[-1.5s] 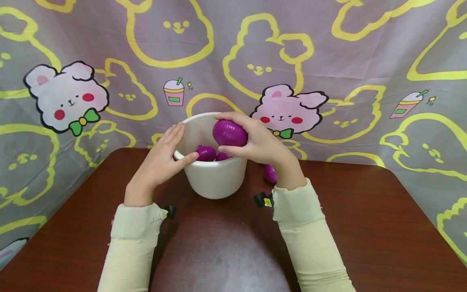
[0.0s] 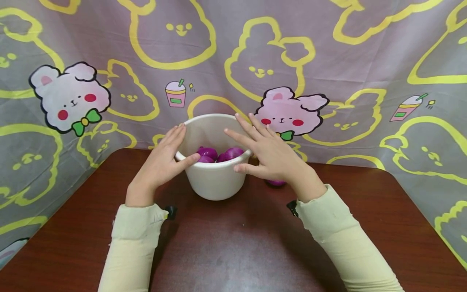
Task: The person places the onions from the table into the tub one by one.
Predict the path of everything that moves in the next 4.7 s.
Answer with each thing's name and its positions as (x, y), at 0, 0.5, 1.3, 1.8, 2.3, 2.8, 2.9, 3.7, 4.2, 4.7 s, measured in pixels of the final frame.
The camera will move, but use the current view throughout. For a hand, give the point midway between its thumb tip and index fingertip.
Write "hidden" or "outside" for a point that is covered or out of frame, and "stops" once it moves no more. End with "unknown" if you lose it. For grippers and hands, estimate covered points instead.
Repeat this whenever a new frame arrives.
right hand: (229, 150) (239, 158) (256, 162) (261, 164) (263, 166) unknown

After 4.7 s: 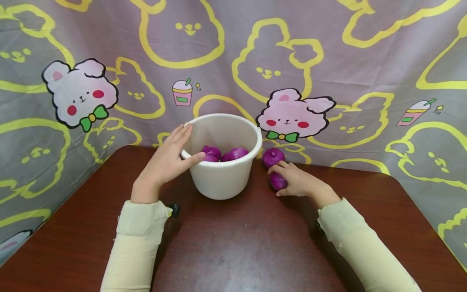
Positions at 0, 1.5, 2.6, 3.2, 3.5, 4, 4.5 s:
purple onion: (278, 180) (279, 176) (286, 164) (285, 162) (285, 160) (289, 159) (291, 157)
right hand: (272, 185) (273, 180) (278, 165) (276, 163) (277, 161) (279, 160) (281, 156)

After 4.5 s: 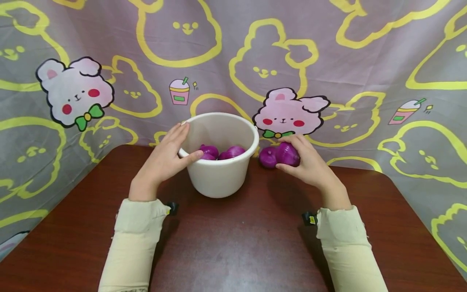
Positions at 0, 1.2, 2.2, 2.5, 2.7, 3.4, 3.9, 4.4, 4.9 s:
purple onion: (287, 155) (279, 146) (252, 138) (241, 137) (236, 139) (201, 151) stops
right hand: (277, 155) (268, 145) (241, 138) (229, 139) (223, 141) (225, 142) (236, 144) (248, 151) (254, 153)

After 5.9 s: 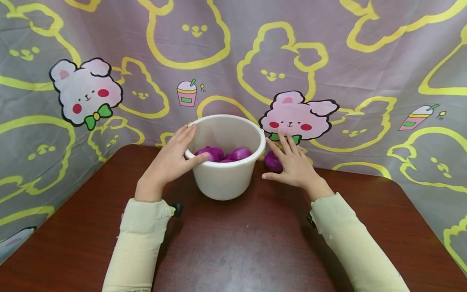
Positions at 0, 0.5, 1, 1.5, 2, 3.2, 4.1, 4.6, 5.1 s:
purple onion: (274, 161) (274, 161) (274, 161) (272, 165) (273, 173) (278, 178) (289, 170) (305, 161) (304, 147)
right hand: (264, 157) (261, 162) (263, 167) (264, 172) (266, 179) (274, 184) (281, 175) (288, 167) (287, 157)

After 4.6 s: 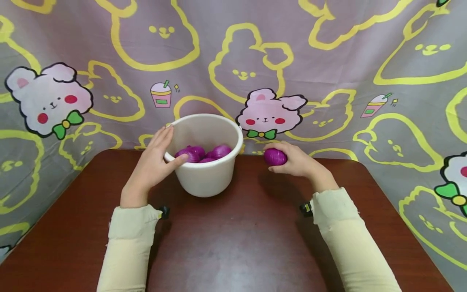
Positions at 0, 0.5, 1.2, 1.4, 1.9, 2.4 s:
purple onion: (275, 157) (274, 148) (265, 138) (259, 135) (246, 128) hidden
right hand: (265, 159) (264, 151) (256, 141) (250, 138) (236, 132) unknown

